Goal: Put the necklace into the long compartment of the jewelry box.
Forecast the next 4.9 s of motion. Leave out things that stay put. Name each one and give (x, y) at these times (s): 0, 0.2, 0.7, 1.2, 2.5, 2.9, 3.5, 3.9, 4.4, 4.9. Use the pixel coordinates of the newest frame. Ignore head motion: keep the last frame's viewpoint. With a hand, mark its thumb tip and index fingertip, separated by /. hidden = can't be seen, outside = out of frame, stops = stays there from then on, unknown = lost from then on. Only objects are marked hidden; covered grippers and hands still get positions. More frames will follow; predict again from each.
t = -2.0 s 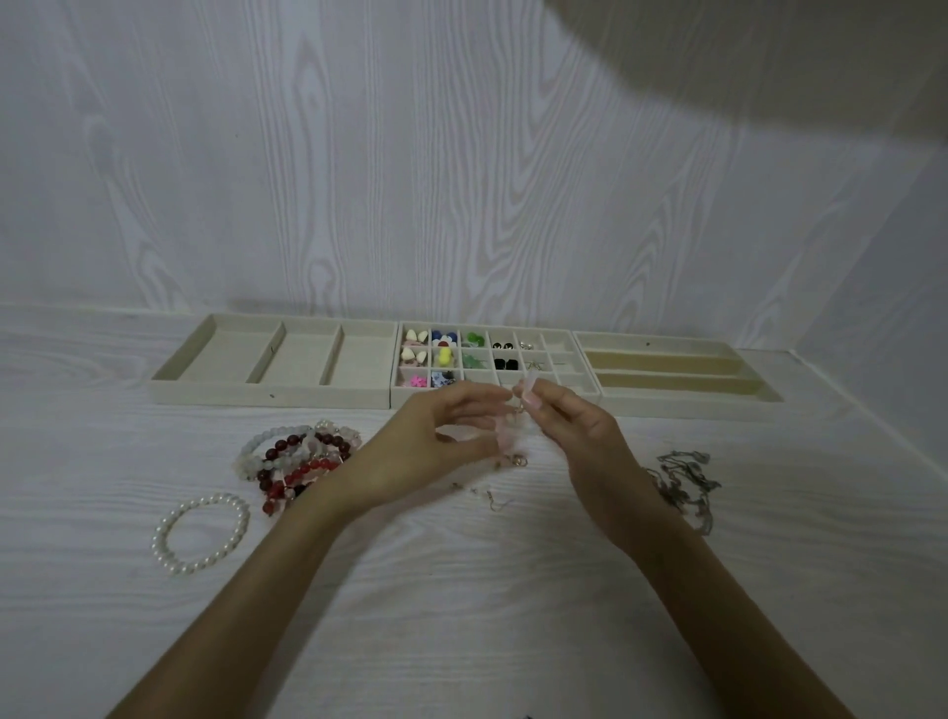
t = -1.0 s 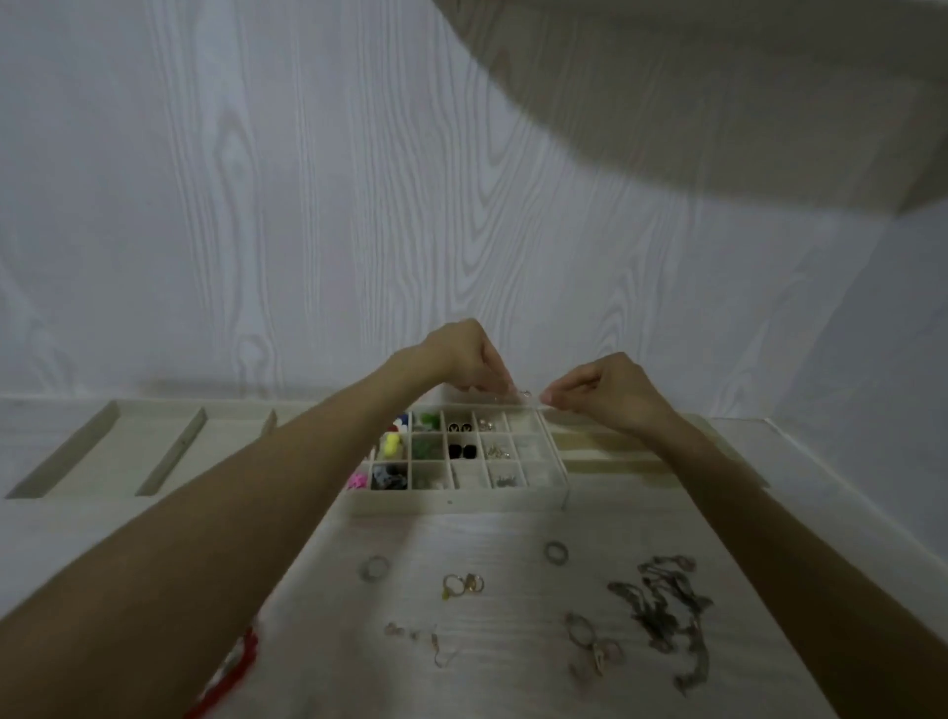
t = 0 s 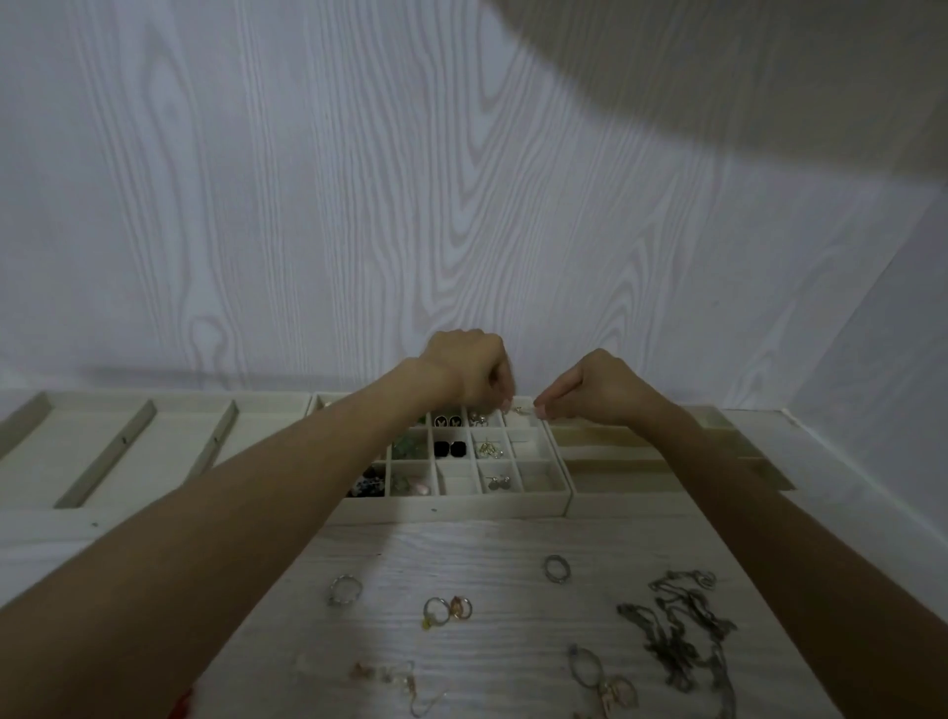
gold dangling earring: (523, 411) (519, 417) (519, 416) (506, 436) hidden hidden hidden hidden hidden hidden
gold dangling earring: (394, 680) (394, 680) (394, 680) (394, 680) (424, 536) (526, 394) (522, 387) (519, 411) stops
left hand: (504, 397)/(512, 397) (509, 389)/(515, 385) (497, 401)/(511, 408) (328, 534)/(366, 525) (390, 542)/(416, 532) (510, 399)/(516, 368) (525, 407)/(522, 402) (520, 410)/(514, 389) (488, 398)/(509, 404) (497, 412)/(515, 401)
right hand: (536, 411)/(534, 401) (520, 418)/(523, 410) (543, 398)/(530, 402) (444, 570)/(423, 569) (475, 489)/(465, 468) (554, 367)/(553, 366) (523, 379)/(531, 378) (527, 408)/(528, 409) (533, 398)/(525, 391) (568, 415)/(516, 411)

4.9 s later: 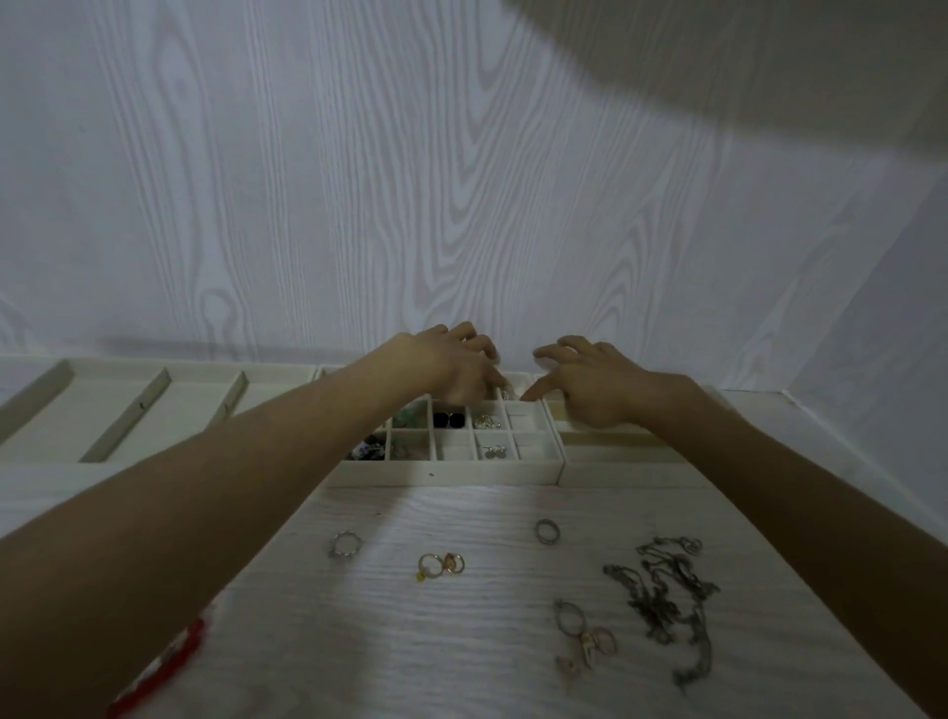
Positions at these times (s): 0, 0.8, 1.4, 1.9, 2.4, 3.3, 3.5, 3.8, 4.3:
silver ring with small stone: (345, 546) (345, 546) (345, 546) (345, 546) (408, 611) stops
gold earring with black stone: (453, 563) (453, 563) (453, 563) (453, 563) (450, 563) (411, 520) (407, 520) (406, 504) (412, 525)
left hand: (495, 386)/(514, 377) (488, 378)/(510, 382) (336, 451)/(376, 421) (350, 553)/(362, 512) (405, 636)/(420, 615) (406, 532)/(417, 530) (403, 522)/(414, 519) (396, 499)/(420, 504) (408, 517)/(426, 531)
right hand: (565, 390)/(514, 387) (562, 382)/(519, 395) (517, 484)/(484, 485) (457, 532)/(416, 523) (448, 572)/(436, 553) (433, 521)/(432, 514) (424, 531)/(423, 518) (427, 496)/(418, 473) (427, 509)/(409, 503)

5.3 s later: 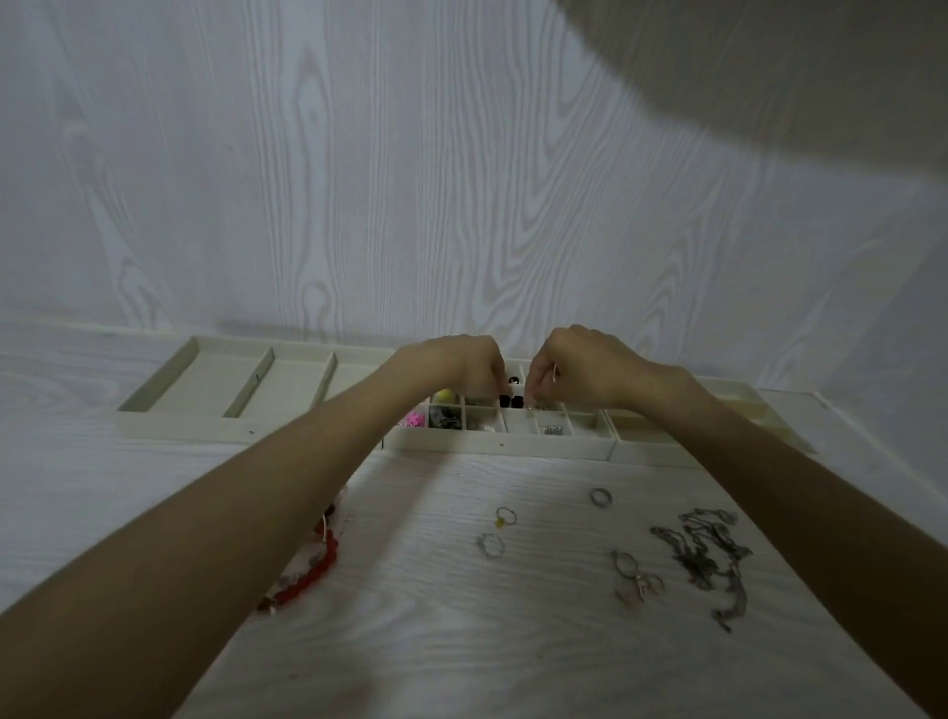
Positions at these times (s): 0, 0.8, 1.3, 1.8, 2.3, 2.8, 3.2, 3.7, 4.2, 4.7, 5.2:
gold earring with black stone: (517, 403) (514, 426) (523, 429) stops
silver ring with raised setting: (625, 563) (625, 563) (625, 563) (625, 563) (625, 563) (625, 563) (625, 563) (581, 554) (579, 554) stops
gold earring with black stone: (652, 584) (652, 584) (652, 584) (652, 584) (652, 584) (652, 584) (652, 584) (643, 590) (680, 550) (679, 552) (644, 522)
left hand: (504, 395)/(504, 391) (503, 404)/(521, 420) (513, 416)/(517, 420) (511, 409)/(529, 424) (522, 421)/(542, 428) (523, 490)/(572, 493) (642, 621)/(647, 554) (580, 554)/(595, 546) (608, 579)/(634, 547) (632, 607)/(650, 573) (652, 556)/(643, 515)
right hand: (534, 390)/(524, 400) (522, 418)/(514, 421) (524, 413)/(522, 409) (564, 392)/(546, 401) (647, 458)/(621, 463) (790, 542)/(738, 520) (751, 572)/(715, 534) (647, 589)/(631, 569) (687, 552)/(681, 543) (691, 556)/(676, 555) (665, 521)/(639, 513)

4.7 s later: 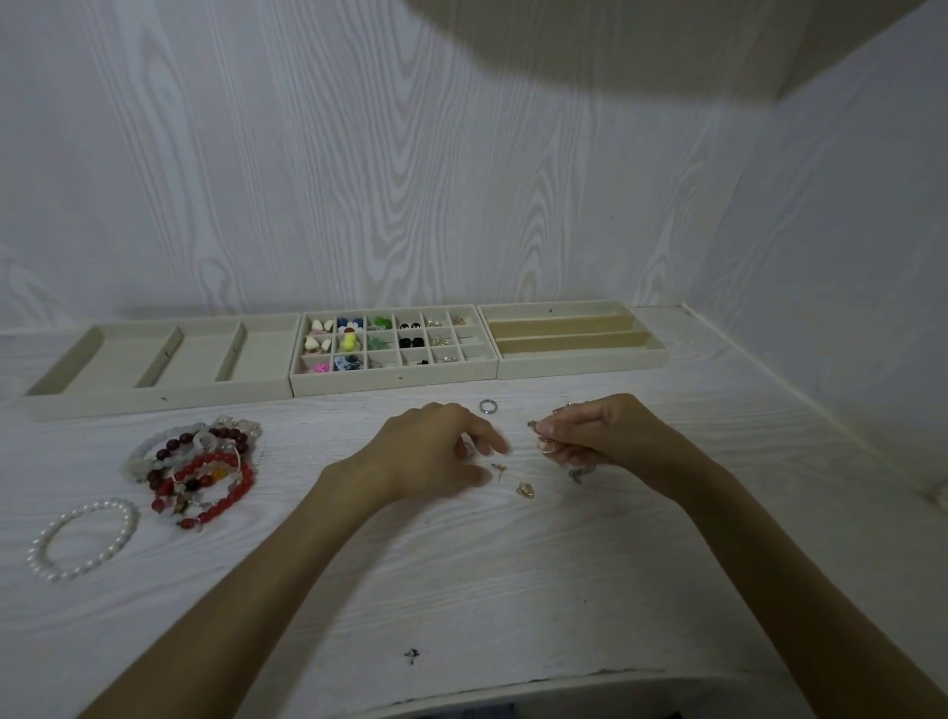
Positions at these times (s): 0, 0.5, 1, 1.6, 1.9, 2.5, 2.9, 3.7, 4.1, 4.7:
gold earring with black stone: (538, 430) (501, 409) (416, 352) (401, 334) (414, 361) stops
left hand: (500, 475)/(515, 449) (499, 427)/(499, 403) (405, 349)/(421, 348) (403, 321)/(405, 323) (420, 349)/(417, 348) (425, 355)/(411, 346) (411, 344)/(411, 338) (407, 343)/(415, 338) (409, 345)/(415, 342) (370, 347)/(401, 349)
right hand: (538, 427)/(534, 432) (510, 401)/(496, 402) (421, 342)/(401, 340) (439, 307)/(425, 299) (452, 325)/(439, 319) (456, 332)/(438, 331) (466, 311)/(430, 328) (429, 328)/(409, 348) (426, 336)/(412, 361) (472, 356)/(454, 370)

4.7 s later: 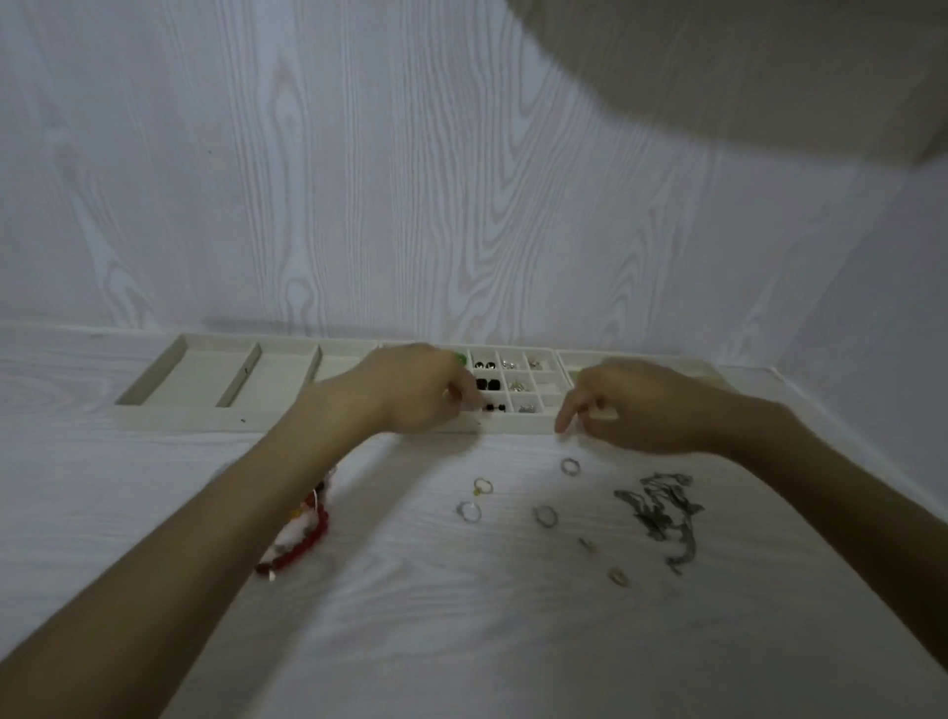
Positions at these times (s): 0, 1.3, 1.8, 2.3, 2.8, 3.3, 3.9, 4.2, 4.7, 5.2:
small gold earring: (618, 577) (621, 511) (596, 463) (580, 408) (546, 387) (544, 384) (549, 390) (549, 390) (549, 390) hidden
small gold earring: (587, 546) (587, 546) (587, 546) (587, 546) (587, 546) (587, 546) (587, 546) (587, 548) (586, 551) (569, 370)
left hand: (463, 397)/(493, 400) (595, 509)/(609, 502) (597, 491)/(590, 504) (527, 405)/(534, 400) (495, 461)/(499, 397) (497, 471)/(498, 413) (469, 431)/(496, 413) (500, 523)/(526, 509) (495, 484)/(518, 474) (544, 358)/(551, 363)
right hand: (572, 419)/(550, 432) (627, 504)/(608, 505) (606, 473)/(587, 459) (578, 403)/(577, 403) (548, 379)/(546, 380) (545, 371)/(547, 373) (583, 407)/(579, 403) (554, 518)/(554, 505) (579, 558)/(576, 544) (572, 363)/(561, 370)

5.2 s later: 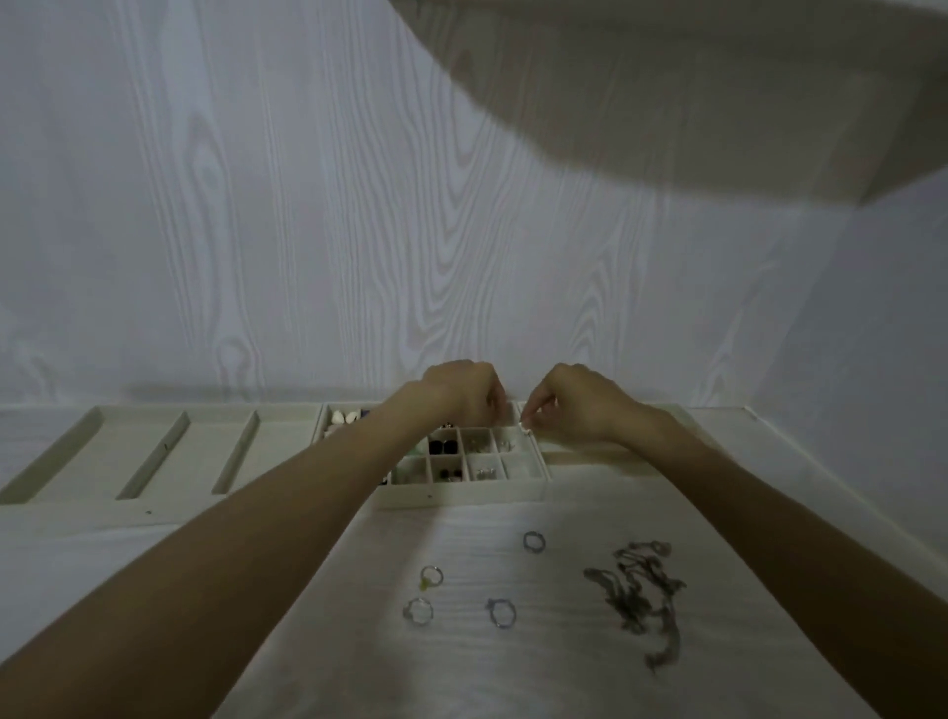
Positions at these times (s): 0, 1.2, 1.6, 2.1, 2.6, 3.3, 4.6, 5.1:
small gold earring: (524, 426) (507, 446) stops
gold ring with yellow charm: (431, 577) (431, 577) (431, 577) (431, 577) (431, 577) (431, 577) (499, 440) (530, 445)
left hand: (498, 412)/(507, 417) (506, 433)/(490, 426) (500, 431)/(493, 424) (499, 424)/(496, 420) (404, 548)/(423, 524) (405, 573)/(397, 582) (503, 425)/(502, 428) (525, 432)/(531, 449)
right hand: (528, 416)/(517, 425) (544, 416)/(507, 447) (546, 419)/(507, 446) (540, 418)/(509, 440) (580, 572)/(551, 596) (463, 615)/(456, 555) (507, 439)/(497, 431) (542, 436)/(532, 439)

